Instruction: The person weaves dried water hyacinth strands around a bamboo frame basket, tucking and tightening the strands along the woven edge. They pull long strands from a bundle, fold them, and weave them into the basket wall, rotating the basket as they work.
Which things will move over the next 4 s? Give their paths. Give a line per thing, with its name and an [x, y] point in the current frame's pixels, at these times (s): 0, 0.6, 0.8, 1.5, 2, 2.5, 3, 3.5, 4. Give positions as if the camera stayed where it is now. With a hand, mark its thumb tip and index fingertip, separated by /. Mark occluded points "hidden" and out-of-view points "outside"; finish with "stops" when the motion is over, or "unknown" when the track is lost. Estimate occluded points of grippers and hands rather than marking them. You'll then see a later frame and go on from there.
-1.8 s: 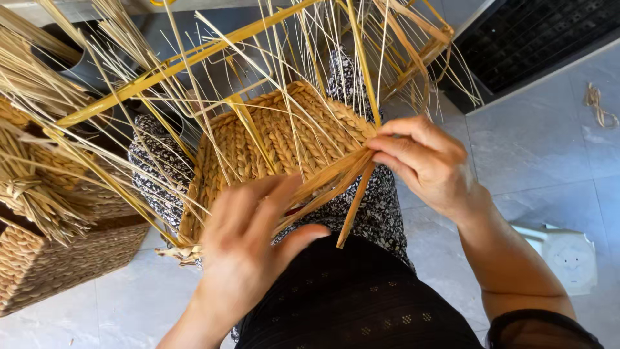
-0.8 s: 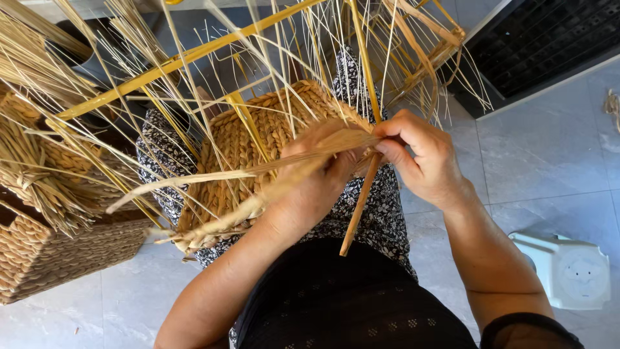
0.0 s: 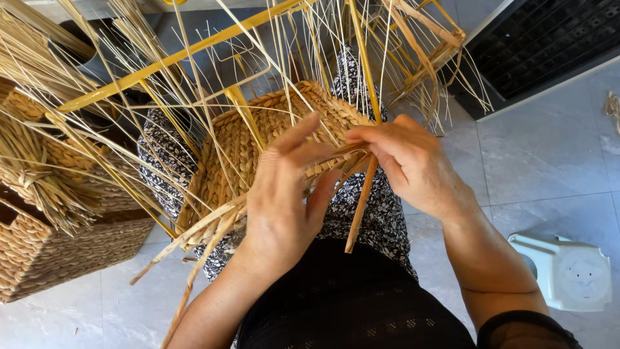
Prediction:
unfinished woven basket with yellow frame: [262, 145] [266, 142] [268, 147] [271, 131] [256, 148] [261, 149] [266, 146] [284, 139] [278, 139]
long dried water hyacinth strand: [428, 21] [428, 21] [428, 21] [428, 21] [428, 21] [428, 21] [428, 21] outside outside
left hand: [340, 172]/[321, 139] [353, 184]/[322, 177] [361, 181]/[342, 172] [340, 188]/[325, 173] [333, 140]/[339, 139] [332, 186]/[322, 151] [319, 182]/[312, 178] [260, 202]/[253, 196] [266, 211]/[258, 201]
right hand: [365, 148]/[352, 134] [370, 132]/[377, 130] [370, 132]/[376, 128] [347, 155]/[347, 140] [366, 146]/[363, 133] [347, 154]/[339, 146] [345, 149]/[351, 145] [448, 15]/outside [426, 31]/[437, 16]

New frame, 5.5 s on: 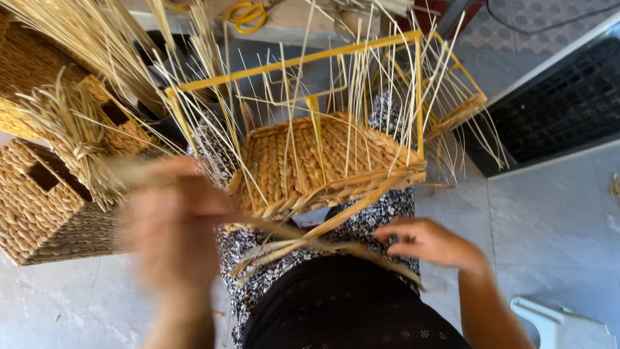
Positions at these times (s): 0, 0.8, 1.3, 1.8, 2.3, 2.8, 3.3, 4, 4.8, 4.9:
unfinished woven basket with yellow frame: [315, 160] [316, 161] [315, 160] [313, 156] [311, 160] [325, 148] [317, 156] stops
long dried water hyacinth strand: [286, 233] [275, 221] [284, 214] [282, 215] [284, 222] hidden hidden hidden hidden hidden
left hand: [193, 194]/[210, 185] [367, 206]/[373, 186] [380, 190]/[379, 172] [390, 185]/[377, 175] [361, 204]/[373, 170] [337, 189]/[328, 177] [361, 186]/[363, 167] [342, 193]/[363, 163] [344, 186]/[339, 178] [345, 189]/[338, 186]
right hand: [389, 248]/[377, 236] [395, 167]/[402, 164] [409, 196]/[414, 190] [398, 168]/[401, 169] [399, 160]/[401, 156] [367, 183]/[370, 169] [377, 177]/[375, 168] [375, 171]/[370, 161] [369, 174]/[375, 168] [374, 170]/[382, 167]

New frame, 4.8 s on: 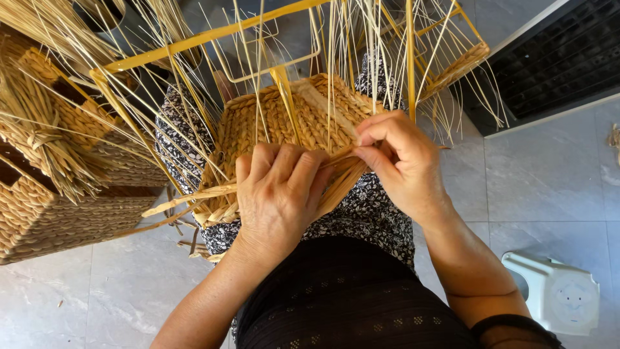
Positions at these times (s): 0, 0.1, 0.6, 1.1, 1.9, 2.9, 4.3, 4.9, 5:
left hand: [327, 167]/[320, 159] [329, 171]/[320, 169] [325, 184]/[315, 176] [339, 187]/[333, 174] [339, 163]/[327, 166] [323, 139]/[334, 145] [315, 192]/[297, 177] [315, 186]/[310, 183] [309, 192]/[298, 191]
right hand: [356, 149]/[363, 142] [362, 144]/[371, 140] [368, 141]/[377, 140] [364, 141]/[372, 137] [376, 161]/[372, 142] [360, 149]/[357, 134] [349, 147]/[356, 146] [364, 148]/[362, 142] [353, 172]/[348, 157]

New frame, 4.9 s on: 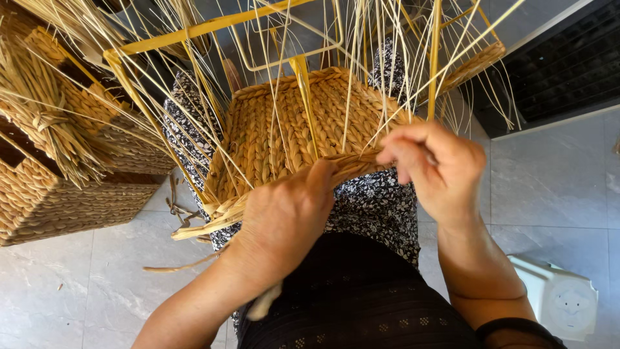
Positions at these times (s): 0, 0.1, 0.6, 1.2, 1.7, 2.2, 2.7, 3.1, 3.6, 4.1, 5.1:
left hand: [326, 181]/[321, 178] [320, 186]/[309, 185] [255, 147]/[307, 163] [335, 150]/[335, 153] [307, 199]/[290, 156] [320, 179]/[312, 175] [340, 207]/[320, 188] [319, 183]/[318, 175] [307, 183]/[284, 174] [314, 189]/[311, 182] [320, 139]/[310, 90]
right hand: [379, 144]/[377, 138] [366, 168]/[362, 152] [350, 161]/[355, 153] [356, 157]/[353, 146] [348, 150]/[337, 140] [343, 154]/[348, 146] [349, 151]/[358, 145] [353, 148]/[358, 141] [320, 183]/[320, 159] [336, 153]/[347, 135] [331, 153]/[333, 153]

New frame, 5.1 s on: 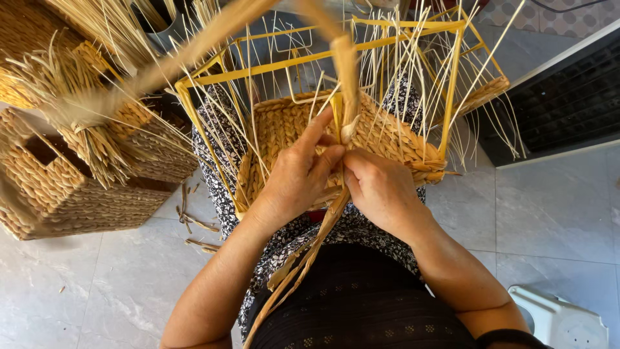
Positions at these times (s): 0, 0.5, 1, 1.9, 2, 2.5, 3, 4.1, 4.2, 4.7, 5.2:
unfinished woven basket with yellow frame: [331, 143] [336, 143] [333, 145] [335, 147] [336, 147] [336, 142] [337, 140] [345, 135] [345, 135] [337, 140] [337, 140]
left hand: [337, 154]/[330, 110] [267, 178]/[273, 172] [214, 212]/[218, 203] [112, 199]/[142, 198] [121, 199]/[164, 213] [340, 209]/[319, 200] [299, 196]/[311, 179] [329, 206]/[332, 193] [321, 203]/[325, 184] [298, 193]/[297, 187] [296, 191]/[292, 188]
right hand: [345, 167]/[347, 168] [359, 152]/[358, 149] [396, 161]/[393, 156] [399, 176]/[398, 166] [387, 177]/[385, 164] [363, 174]/[362, 149] [334, 193]/[326, 169] [333, 173]/[329, 164] [331, 176]/[326, 165] [333, 176]/[336, 171] [337, 179]/[344, 173]

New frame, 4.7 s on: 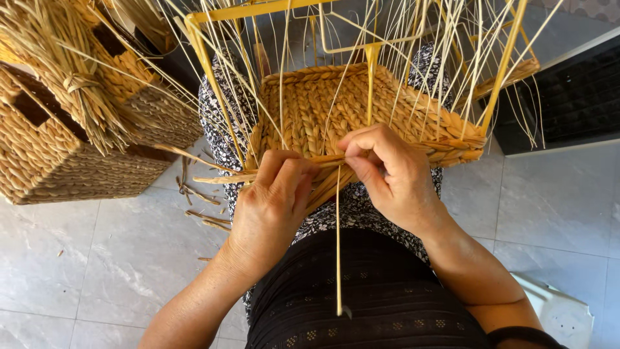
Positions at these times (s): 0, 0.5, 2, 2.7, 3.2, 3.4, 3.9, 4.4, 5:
left hand: [308, 174]/[308, 168] [306, 172]/[302, 168] [316, 162]/[313, 159] [236, 146]/[288, 139] [296, 181]/[281, 158] [288, 185]/[280, 180] [315, 199]/[302, 184] [296, 184]/[285, 173] [308, 194]/[297, 176]
right hand: [348, 158]/[353, 152] [352, 160]/[362, 155] [334, 159]/[336, 150] [338, 151]/[331, 143] [326, 157]/[330, 148] [329, 156]/[337, 149] [334, 150]/[342, 143] [337, 177]/[333, 159] [320, 157]/[322, 148]

